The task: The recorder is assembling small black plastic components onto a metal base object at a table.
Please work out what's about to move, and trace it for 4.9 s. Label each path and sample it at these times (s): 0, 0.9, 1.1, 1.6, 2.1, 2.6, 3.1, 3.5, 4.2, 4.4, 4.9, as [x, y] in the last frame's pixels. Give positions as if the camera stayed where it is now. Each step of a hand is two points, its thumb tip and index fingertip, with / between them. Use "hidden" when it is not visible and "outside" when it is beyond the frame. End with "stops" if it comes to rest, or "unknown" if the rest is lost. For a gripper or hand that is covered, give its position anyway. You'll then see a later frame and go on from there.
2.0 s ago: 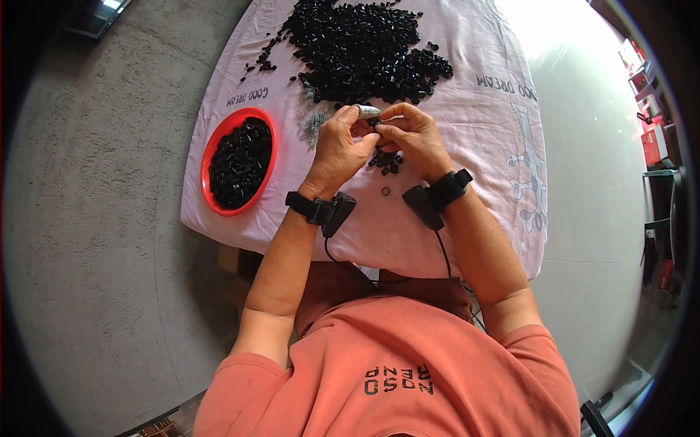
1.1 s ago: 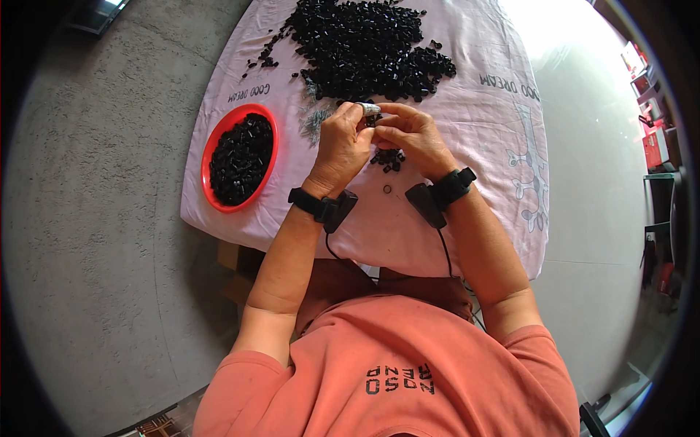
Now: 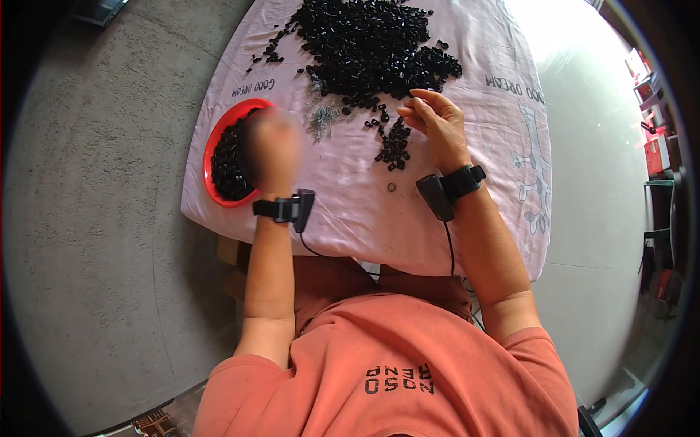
left hand: [289, 121]/[286, 116] [365, 116]/[369, 110] [349, 118]/[356, 113] [368, 126]/[369, 120] [355, 119]/[362, 111] [366, 115]/[372, 110] [386, 110]/[388, 102] [344, 111]/[346, 104] [325, 127]/[329, 119] [336, 129]/[337, 121] [345, 124]/[347, 112]
right hand: [418, 99]/[411, 93] [417, 98]/[410, 93] [416, 99]/[410, 94] [416, 98]/[408, 93] [416, 98]/[408, 93] [410, 101]/[402, 96] [396, 114]/[389, 112] [401, 112]/[396, 109] [400, 113]/[391, 105] [399, 114]/[391, 106] [393, 118]/[386, 112]

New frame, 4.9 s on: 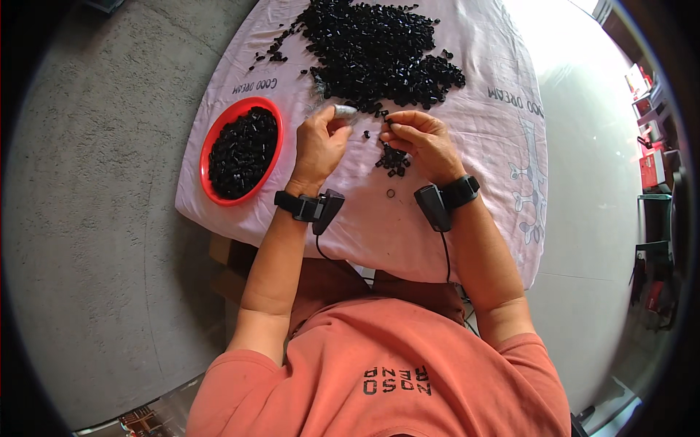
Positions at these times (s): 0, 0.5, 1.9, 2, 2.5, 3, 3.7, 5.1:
small black plastic clip: [388, 122] [380, 129] [401, 110] [409, 106] [405, 109] [396, 117] stops
left hand: [346, 128]/[349, 116] [370, 121]/[375, 109] [363, 113]/[370, 104] [370, 118]/[376, 112] [382, 130]/[378, 124] [376, 112]/[383, 107] [382, 114]/[388, 107] [383, 117]/[388, 111]
right hand: [395, 125]/[388, 118] [388, 130]/[380, 126] [408, 112]/[402, 111] [415, 108]/[408, 107] [411, 110]/[405, 109] [402, 116]/[397, 114] [396, 120]/[392, 118] [398, 120]/[397, 114]

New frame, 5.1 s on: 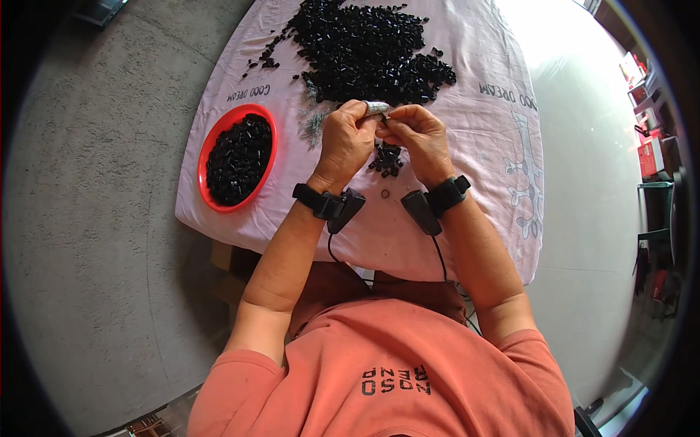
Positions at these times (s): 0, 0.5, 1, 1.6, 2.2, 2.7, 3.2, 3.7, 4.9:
left hand: [375, 119]/[380, 113] [381, 124]/[383, 103] [380, 125]/[387, 110] [377, 133]/[385, 112] [375, 130]/[378, 118] [372, 124]/[379, 116] [374, 123]/[372, 116] [256, 149]/[248, 143] [368, 132]/[373, 127]
right hand: [390, 121]/[389, 115] [393, 117]/[388, 109] [391, 117]/[390, 113] [386, 122]/[390, 113] [379, 129]/[375, 108] [377, 128]/[372, 113] [403, 106]/[390, 98] [417, 101]/[409, 95] [415, 103]/[411, 93]

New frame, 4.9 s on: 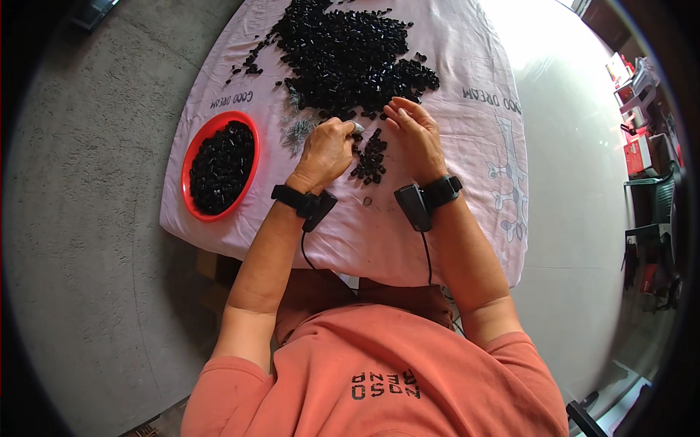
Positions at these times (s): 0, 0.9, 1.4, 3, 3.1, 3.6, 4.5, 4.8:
small black plastic clip: hidden hidden hidden [370, 125] [373, 123] [381, 115] [368, 127] [367, 129]
left hand: [350, 139]/[355, 134] [359, 157]/[360, 151] [361, 156]/[367, 151] [361, 127]/[364, 121] [360, 126]/[363, 120] [305, 146]/[305, 142] [312, 146]/[313, 142] [321, 135]/[328, 129]
right hand: [398, 109]/[393, 99] [413, 106]/[403, 98] [420, 103]/[406, 95] [379, 123]/[375, 118] [381, 121]/[376, 116] [387, 117]/[383, 110] [374, 127]/[367, 120] [373, 129]/[365, 125]

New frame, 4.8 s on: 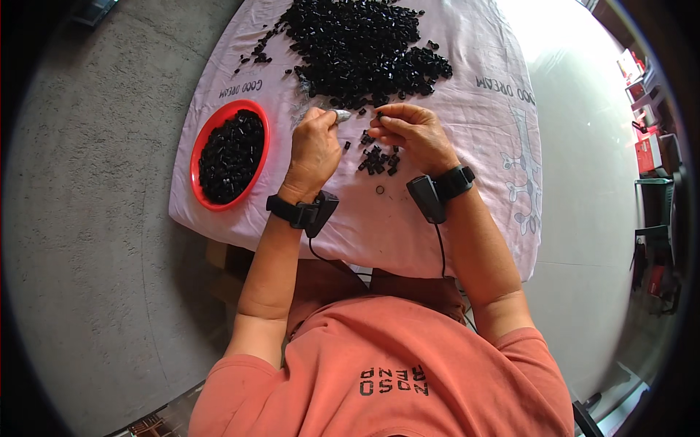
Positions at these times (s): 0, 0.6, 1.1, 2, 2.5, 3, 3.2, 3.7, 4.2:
small black plastic clip: [378, 117] [366, 124] [365, 125] [387, 106] [403, 98] stops
left hand: [332, 123]/[338, 117] [363, 114]/[367, 111] [360, 117]/[362, 113] [351, 118]/[353, 114] [363, 125]/[370, 118] [363, 115]/[371, 107] [362, 114]/[372, 107] [358, 114]/[366, 108] [352, 120]/[356, 116]
right hand: [385, 117]/[377, 112] [374, 126]/[365, 121] [373, 124]/[364, 121] [396, 105]/[388, 106] [410, 97]/[402, 97] [418, 93]/[411, 91] stops

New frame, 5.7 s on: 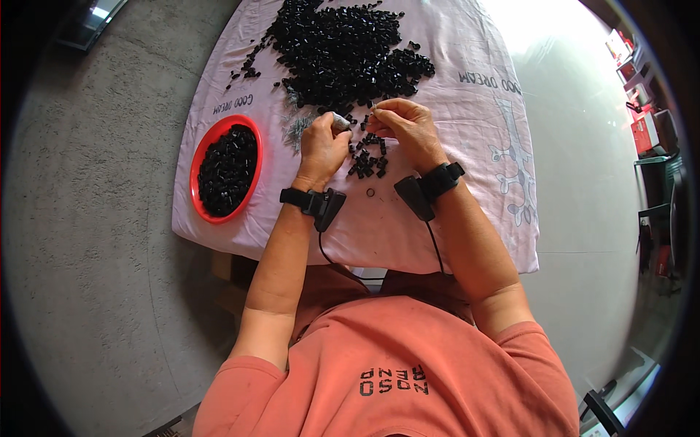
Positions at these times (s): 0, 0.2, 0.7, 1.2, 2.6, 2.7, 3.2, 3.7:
small black plastic clip: [372, 110] [368, 114] [360, 126] [357, 129] stops
left hand: [346, 131]/[343, 129] [347, 124]/[351, 120] [345, 121]/[349, 113] [345, 124]/[344, 117] [343, 127]/[340, 105] [343, 126]/[340, 104] [343, 125]/[340, 101] [342, 125]/[345, 100]
right hand: [378, 110]/[372, 109] [373, 115]/[367, 114] [363, 126]/[358, 127] [362, 131]/[357, 131] [358, 134]/[354, 131] stops

